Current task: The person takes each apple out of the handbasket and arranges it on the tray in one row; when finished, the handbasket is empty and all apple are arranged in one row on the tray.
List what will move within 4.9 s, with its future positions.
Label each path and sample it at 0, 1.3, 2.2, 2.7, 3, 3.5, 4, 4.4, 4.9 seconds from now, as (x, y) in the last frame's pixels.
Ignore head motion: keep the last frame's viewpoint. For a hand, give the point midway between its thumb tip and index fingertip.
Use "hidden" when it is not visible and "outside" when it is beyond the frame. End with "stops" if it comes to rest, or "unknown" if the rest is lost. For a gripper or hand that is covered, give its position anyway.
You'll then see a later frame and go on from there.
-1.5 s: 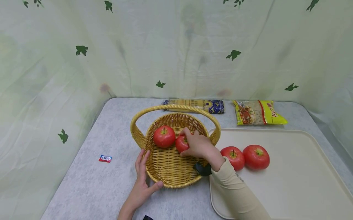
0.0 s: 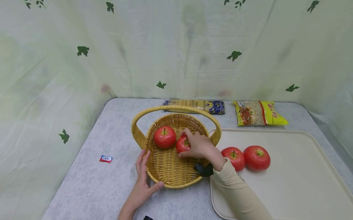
red apple: (185, 145) (187, 143) (195, 153) (210, 156) (221, 155) (241, 152) (265, 146) (277, 146) (287, 148)
right hand: (175, 145) (174, 143) (186, 152) (203, 156) (215, 154) (236, 149) (262, 144) (275, 144) (285, 145)

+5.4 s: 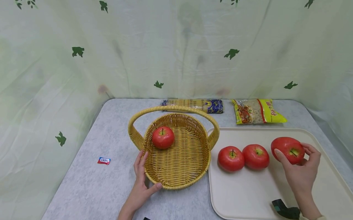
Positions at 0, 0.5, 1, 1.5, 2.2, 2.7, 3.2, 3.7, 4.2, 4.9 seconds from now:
red apple: (287, 150) (285, 153) (283, 155) (283, 157) stops
right hand: (285, 146) (282, 148) (279, 150) (278, 151) (277, 154) (276, 152) (276, 152) (280, 150) (255, 152) (195, 157)

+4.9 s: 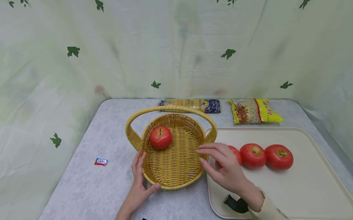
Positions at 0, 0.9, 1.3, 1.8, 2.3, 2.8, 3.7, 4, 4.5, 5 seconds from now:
red apple: (161, 138) (161, 138) (160, 138) (160, 138) (160, 138) (161, 140) (163, 144) (165, 147) (167, 147) (171, 149)
right hand: (193, 156) (155, 136) (151, 139) (149, 139) (149, 138) (151, 141) (155, 145) (157, 148) (157, 148) (160, 149)

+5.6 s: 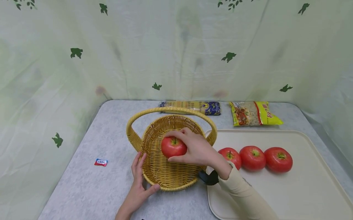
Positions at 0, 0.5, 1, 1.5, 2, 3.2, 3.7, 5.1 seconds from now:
red apple: (174, 147) (183, 148) (196, 152) (215, 154) (242, 149) (299, 147) (308, 150) (304, 157)
right hand: (162, 148) (171, 151) (186, 154) (207, 155) (237, 148) (296, 142) (306, 145) (302, 152)

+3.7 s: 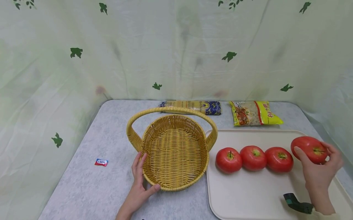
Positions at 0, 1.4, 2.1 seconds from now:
red apple: (309, 150) (305, 157) (302, 156)
right hand: (307, 145) (302, 152) (301, 151)

